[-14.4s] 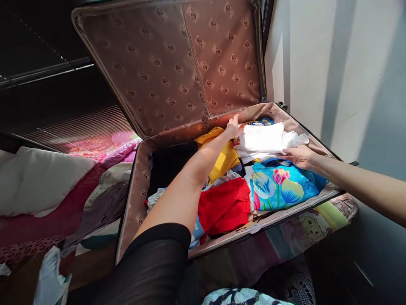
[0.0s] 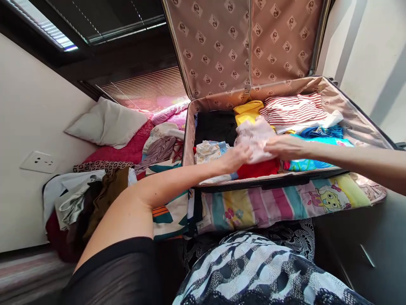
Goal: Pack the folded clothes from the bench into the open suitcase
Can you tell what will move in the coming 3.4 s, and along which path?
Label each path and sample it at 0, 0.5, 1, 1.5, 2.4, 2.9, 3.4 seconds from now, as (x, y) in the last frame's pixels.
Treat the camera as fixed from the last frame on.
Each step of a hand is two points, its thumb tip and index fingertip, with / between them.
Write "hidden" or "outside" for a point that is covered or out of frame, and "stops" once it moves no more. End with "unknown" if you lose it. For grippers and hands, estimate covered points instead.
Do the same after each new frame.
pale pink garment with leaf print: (255, 140) (257, 154) stops
left hand: (247, 155)/(249, 158) (248, 175)/(259, 149) (244, 177)/(254, 157) (187, 206)/(191, 191) (194, 229)/(198, 219) (195, 229)/(199, 217) (122, 231)/(128, 226)
right hand: (272, 161)/(267, 162) (270, 166)/(255, 147) (279, 166)/(265, 161) (277, 172)/(273, 168) (294, 174)/(284, 173) (298, 171)/(283, 171) (241, 210)/(211, 217)

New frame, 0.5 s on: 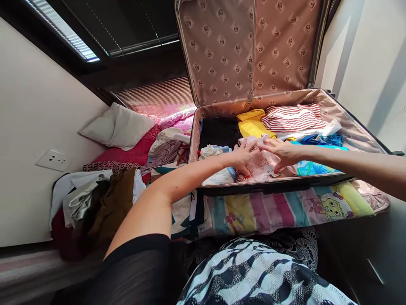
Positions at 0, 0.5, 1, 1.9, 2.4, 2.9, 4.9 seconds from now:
cream satin garment: (81, 199) (81, 199) (81, 199) (81, 199) (81, 199) (81, 199) (75, 210)
left hand: (250, 180)/(261, 154) (246, 181)/(256, 163) (192, 205)/(195, 192) (196, 229)/(200, 220) (197, 229)/(201, 219) (127, 229)/(132, 225) (89, 225)/(89, 209)
right hand: (271, 172)/(257, 153) (280, 172)/(266, 167) (278, 178)/(274, 173) (295, 179)/(285, 178) (299, 176)/(285, 176) (243, 209)/(215, 213) (78, 203)/(75, 201)

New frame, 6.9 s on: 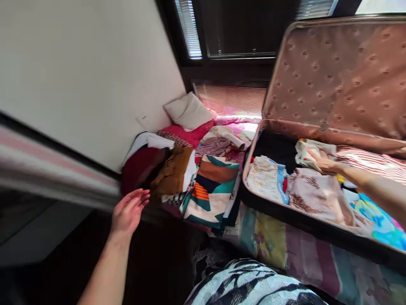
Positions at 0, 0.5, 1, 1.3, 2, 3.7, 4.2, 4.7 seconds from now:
black, brown and red knit garment: (143, 167) (146, 166) (145, 167) (150, 168) (147, 161) (203, 170) (211, 166) (209, 189)
left hand: (144, 194)/(144, 189) (152, 183)/(147, 173) (146, 186)/(151, 169) (146, 177)/(149, 171) (107, 159)/(116, 155) (148, 134)/(148, 139) unknown

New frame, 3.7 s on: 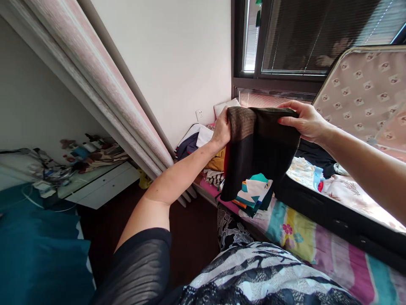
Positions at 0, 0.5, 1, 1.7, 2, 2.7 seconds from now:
black, brown and red knit garment: (259, 148) (264, 148) (244, 177) stops

